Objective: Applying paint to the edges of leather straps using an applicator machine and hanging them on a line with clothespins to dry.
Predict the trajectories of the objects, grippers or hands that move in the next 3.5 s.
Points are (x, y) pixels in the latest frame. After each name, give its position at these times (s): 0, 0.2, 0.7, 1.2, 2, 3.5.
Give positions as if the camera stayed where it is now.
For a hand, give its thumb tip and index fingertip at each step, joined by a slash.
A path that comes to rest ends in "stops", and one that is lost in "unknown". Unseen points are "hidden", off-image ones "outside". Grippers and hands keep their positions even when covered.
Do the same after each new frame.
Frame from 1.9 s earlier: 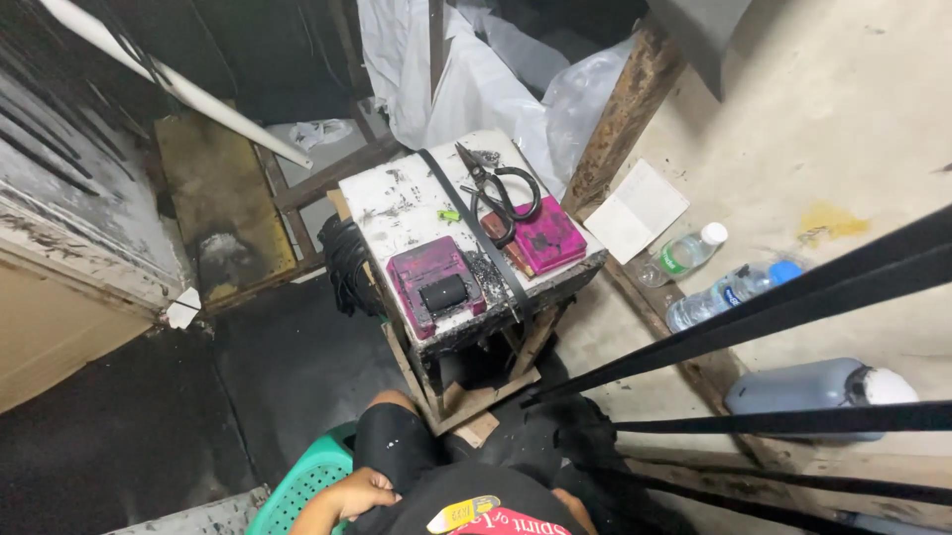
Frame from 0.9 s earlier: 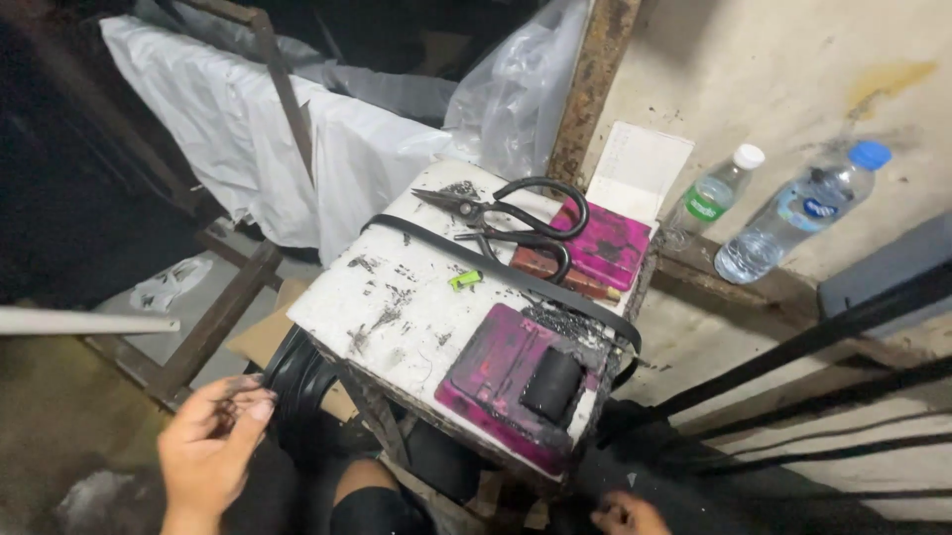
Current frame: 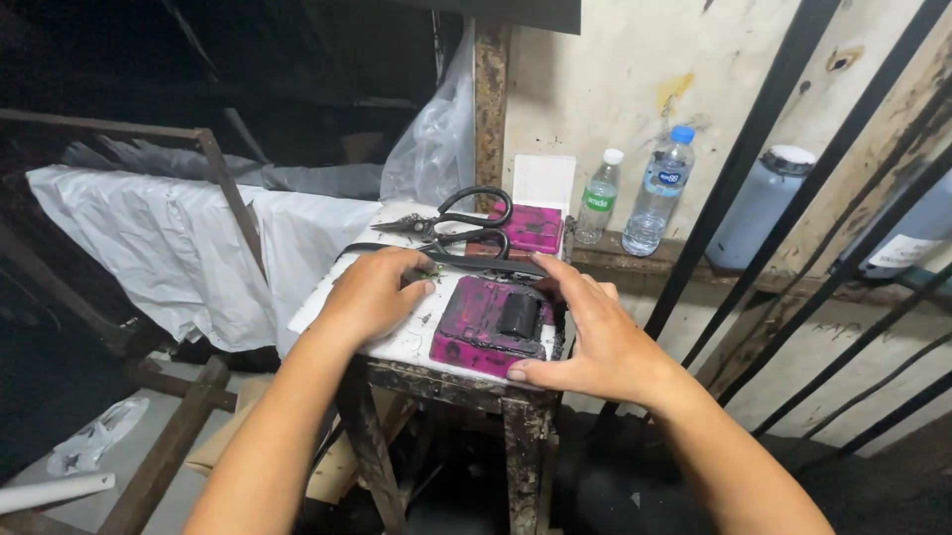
small green plastic piece: (429, 277) (430, 273) (445, 293) (441, 304) (440, 323) (435, 327)
left hand: (423, 284)/(426, 260) (421, 283)/(424, 260) (427, 286)/(431, 282) (429, 309)/(433, 292) (428, 328)/(448, 290) (416, 335)/(431, 287)
right hand: (527, 381)/(540, 258) (528, 385)/(549, 263) (521, 377)/(562, 276) (528, 370)/(566, 279) (529, 366)/(568, 265) (534, 371)/(575, 264)

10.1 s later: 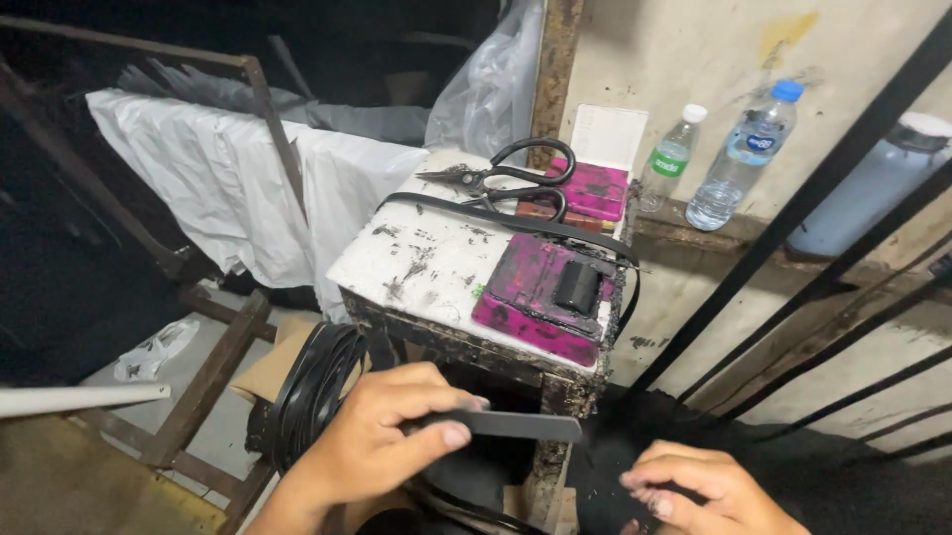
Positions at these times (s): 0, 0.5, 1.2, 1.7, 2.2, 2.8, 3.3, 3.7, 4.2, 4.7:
long black leather strap: (483, 424) (547, 450) (475, 310) (446, 225) (482, 180) (478, 177) (436, 184) (410, 207) (467, 251) (544, 275)
left hand: (463, 428)/(480, 402) (529, 457)/(542, 433) (333, 305)/(341, 294) (332, 180)/(324, 166) (404, 175)/(398, 163) (384, 176)/(379, 165) (324, 175)/(315, 160) (290, 182)/(283, 168) (450, 240)/(454, 210) (527, 274)/(541, 260)
right hand: (652, 500)/(624, 485) (595, 461)/(589, 474) (686, 353)/(696, 363) (628, 273)/(624, 258) (596, 264)/(597, 262) (591, 273)/(590, 264) (580, 282)/(579, 267) (568, 283)/(563, 269) (569, 285)/(561, 276) (580, 287)/(572, 281)

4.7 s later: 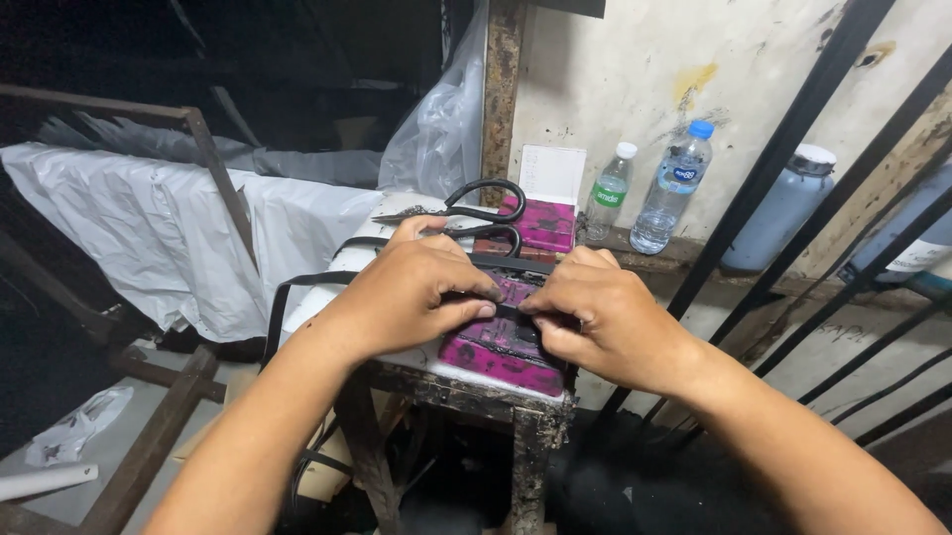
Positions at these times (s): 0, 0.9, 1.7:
long black leather strap: (503, 311) (540, 320) (593, 331)
right hand: (538, 319)/(530, 314) (612, 330)/(607, 333) (747, 365)/(748, 363)

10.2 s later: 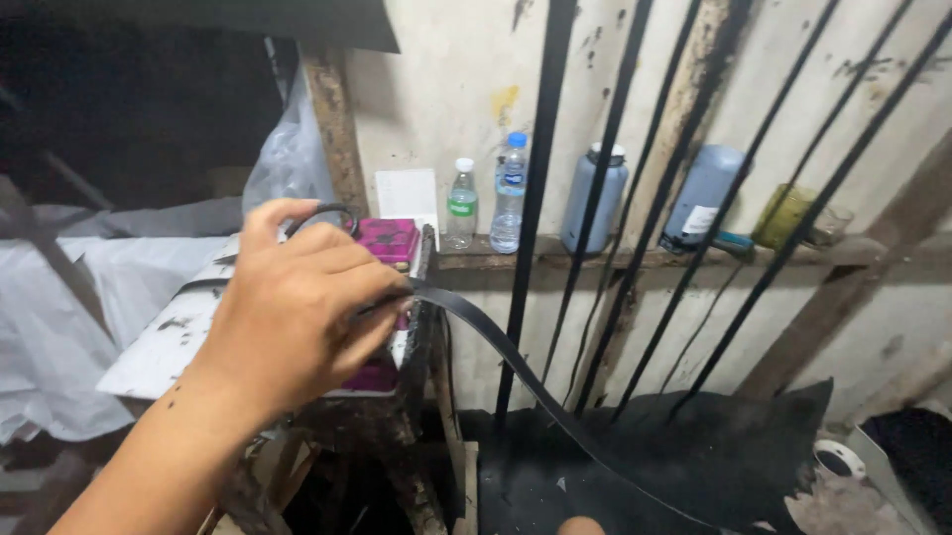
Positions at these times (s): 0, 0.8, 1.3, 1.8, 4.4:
long black leather strap: (558, 413) (653, 486) (715, 438) (949, 433) outside
left hand: (404, 304)/(400, 293) (557, 216)/(516, 266) (811, 146)/(742, 189) outside unknown

